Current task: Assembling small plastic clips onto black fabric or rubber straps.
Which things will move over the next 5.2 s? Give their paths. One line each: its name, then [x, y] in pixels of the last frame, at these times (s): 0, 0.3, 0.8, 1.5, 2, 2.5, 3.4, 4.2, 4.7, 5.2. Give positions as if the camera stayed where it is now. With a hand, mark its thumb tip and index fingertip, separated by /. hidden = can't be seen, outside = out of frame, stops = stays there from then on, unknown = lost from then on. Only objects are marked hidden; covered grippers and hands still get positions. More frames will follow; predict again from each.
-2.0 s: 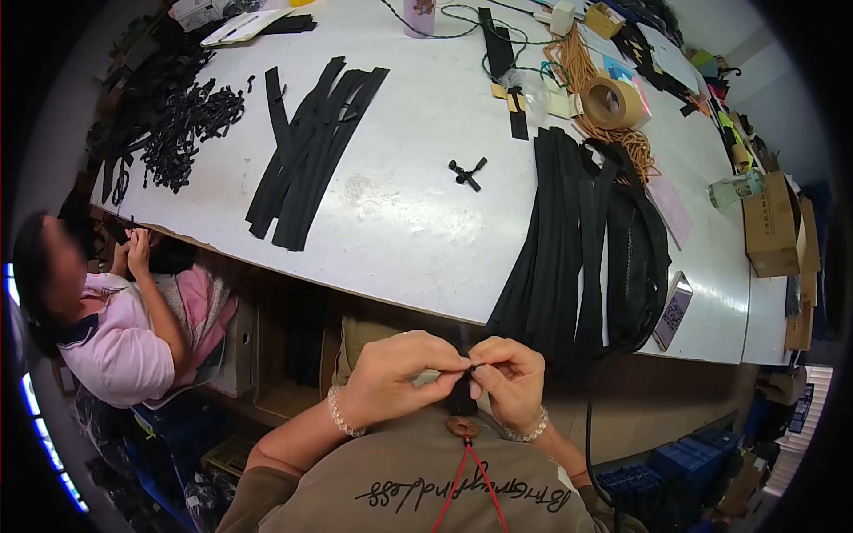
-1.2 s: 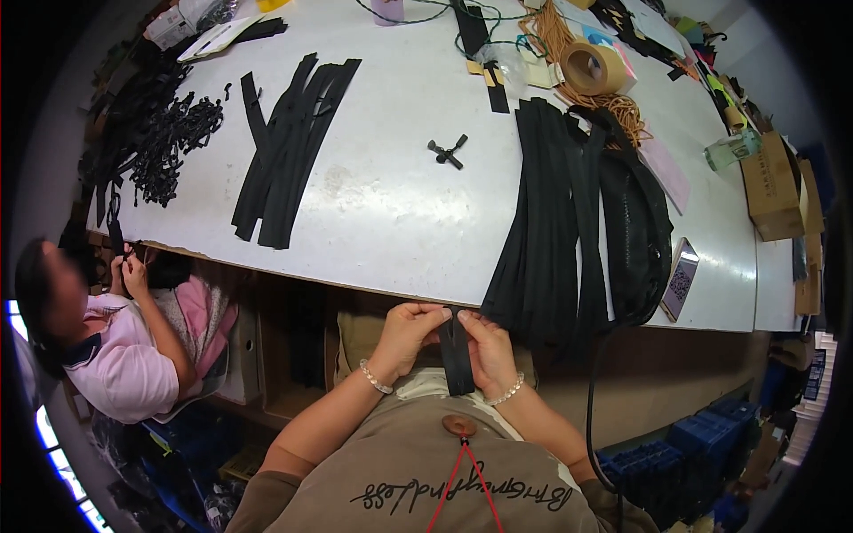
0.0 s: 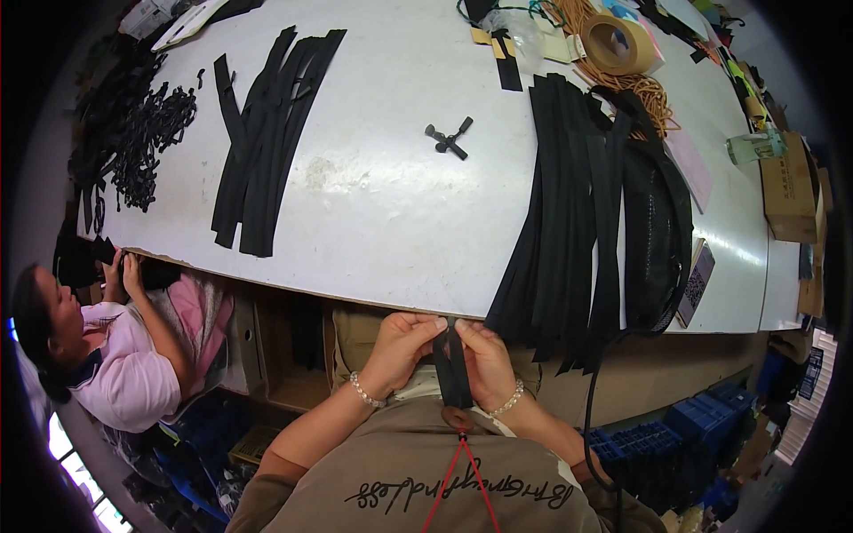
black zipper strap with slider: [453, 368] [452, 366] [451, 364] [451, 393] [452, 404] [455, 392] [440, 387] [444, 405] [442, 409] [429, 407]
left hand: [440, 323]/[447, 325] [442, 323]/[447, 323] [441, 319]/[447, 317] [440, 352]/[439, 344] [442, 368]/[442, 366] [452, 357]/[447, 347] [442, 361]/[434, 353] [440, 389]/[438, 393] [444, 394]/[439, 388] [433, 393]/[426, 385]
right hand: [462, 325]/[459, 327] [463, 317]/[460, 318] [462, 322]/[460, 319] [468, 354]/[467, 346] [465, 374]/[470, 368] [471, 357]/[474, 350] [461, 368]/[458, 347] [452, 397]/[459, 381] [455, 397]/[460, 385] [451, 401]/[456, 394]

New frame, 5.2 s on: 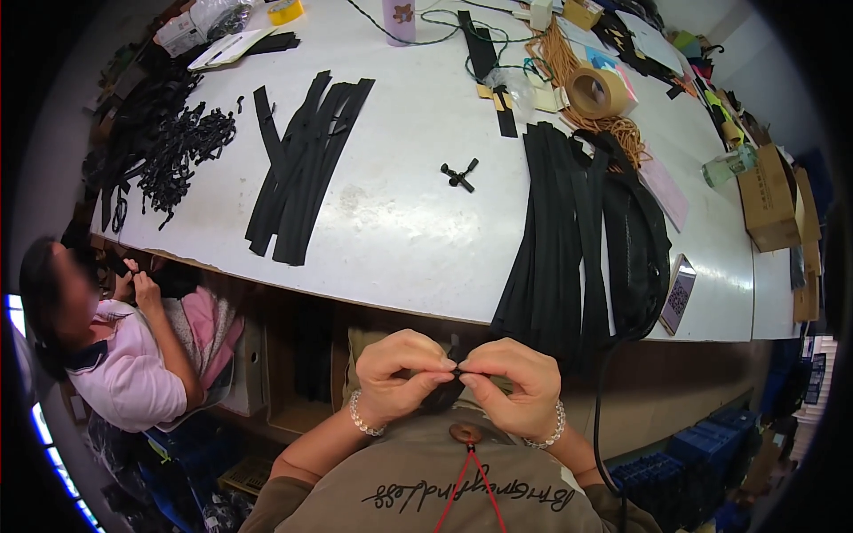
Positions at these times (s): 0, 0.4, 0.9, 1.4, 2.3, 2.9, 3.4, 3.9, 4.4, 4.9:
left hand: [451, 374]/[447, 363] [457, 380]/[454, 375] [453, 365]/[459, 348] [451, 371]/[460, 361] [450, 358]/[460, 349] [449, 368]/[456, 359] [447, 371]/[452, 355] [448, 372]/[449, 357] [450, 380]/[450, 365] [454, 386]/[450, 379]

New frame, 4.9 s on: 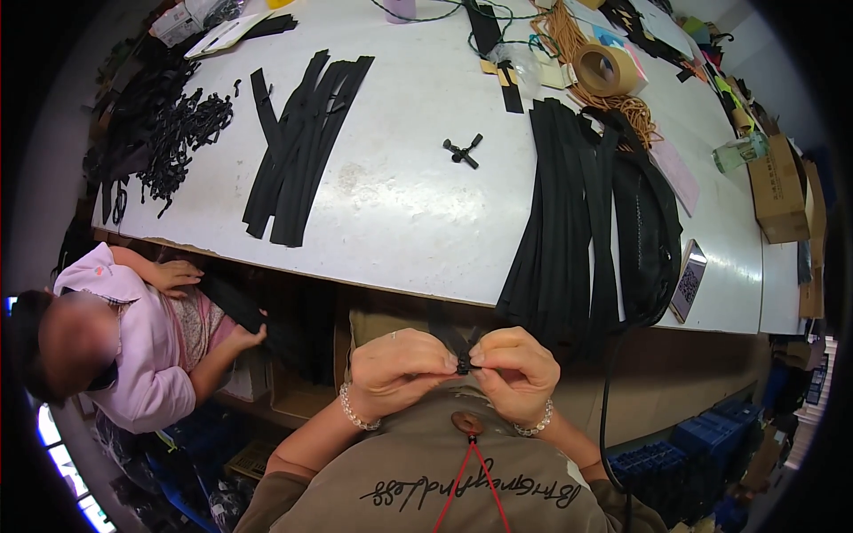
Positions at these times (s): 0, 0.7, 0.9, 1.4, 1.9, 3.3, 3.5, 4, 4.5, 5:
black zipper strap with slider: [461, 360] [454, 341] [455, 340] [454, 341] [452, 341] [463, 352] stops
left hand: [454, 372]/[450, 365] [454, 317]/[457, 317] [455, 312]/[459, 313] [455, 314]/[460, 314] [451, 320]/[454, 320] [459, 354]/[461, 341] [459, 357]/[462, 351] [460, 357]/[464, 343] [465, 358]/[473, 340] [462, 359]/[458, 347]
right hand: [479, 365]/[484, 359] [474, 319]/[473, 321] [474, 315]/[473, 317] [472, 318]/[469, 318] [469, 324]/[467, 321] [474, 351]/[476, 344] [479, 355]/[480, 352] [478, 352]/[481, 347] [481, 357]/[485, 351] [481, 360]/[488, 354]

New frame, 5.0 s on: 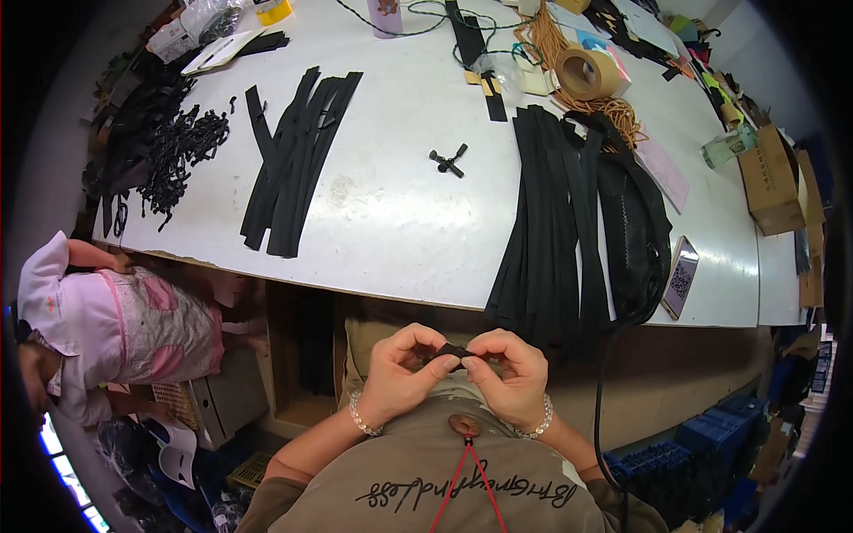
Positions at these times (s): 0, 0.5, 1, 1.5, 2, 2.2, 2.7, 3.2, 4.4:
black zipper strap with slider: [454, 353] [456, 353] [453, 356] [453, 361] [454, 356] [453, 357] [452, 357] [450, 363] [447, 369]
right hand: [470, 361]/[476, 355] [469, 360]/[476, 355] [466, 360]/[472, 354] [466, 358]/[470, 353] [469, 357]/[473, 352] [470, 361]/[471, 356] [465, 368]/[469, 361] [464, 368]/[467, 363] [459, 365]/[461, 369]

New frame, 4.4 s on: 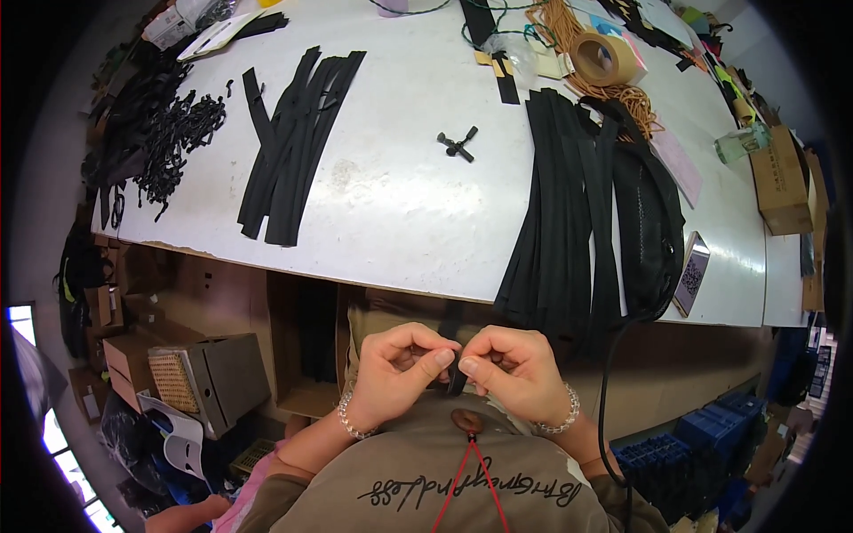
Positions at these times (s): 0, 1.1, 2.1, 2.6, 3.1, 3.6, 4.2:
black zipper strap with slider: [456, 368] [446, 357] [448, 338] [450, 337] [444, 339] [444, 338] [452, 340]
left hand: [449, 353]/[453, 352] [446, 379]/[437, 373] [451, 314]/[454, 312] [453, 312]/[455, 311] [449, 311]/[453, 312] [448, 309]/[453, 310] [443, 345]/[442, 339]
right hand: [469, 364]/[470, 368] [467, 378]/[470, 367] [469, 316]/[466, 316] [471, 312]/[466, 312] [465, 314]/[460, 312] [466, 314]/[460, 311] [463, 346]/[466, 337]

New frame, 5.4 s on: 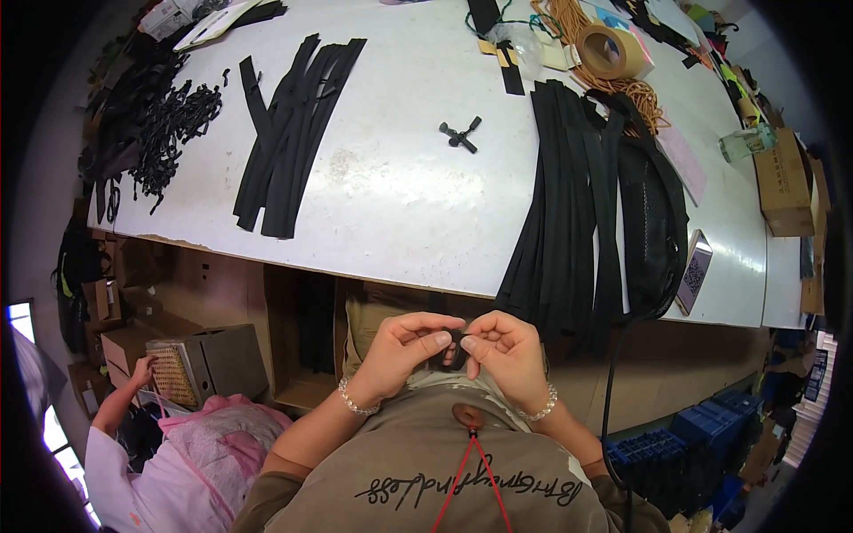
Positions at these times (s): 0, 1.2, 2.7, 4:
black zipper strap with slider: [450, 352] [456, 347] [444, 329] [447, 338]
left hand: [447, 341]/[460, 326] [452, 351]/[459, 336] [438, 305]/[443, 304] [444, 298]/[451, 306]
right hand: [469, 341]/[470, 338] [470, 349]/[470, 341] [459, 315]/[466, 323] [468, 306]/[472, 321]

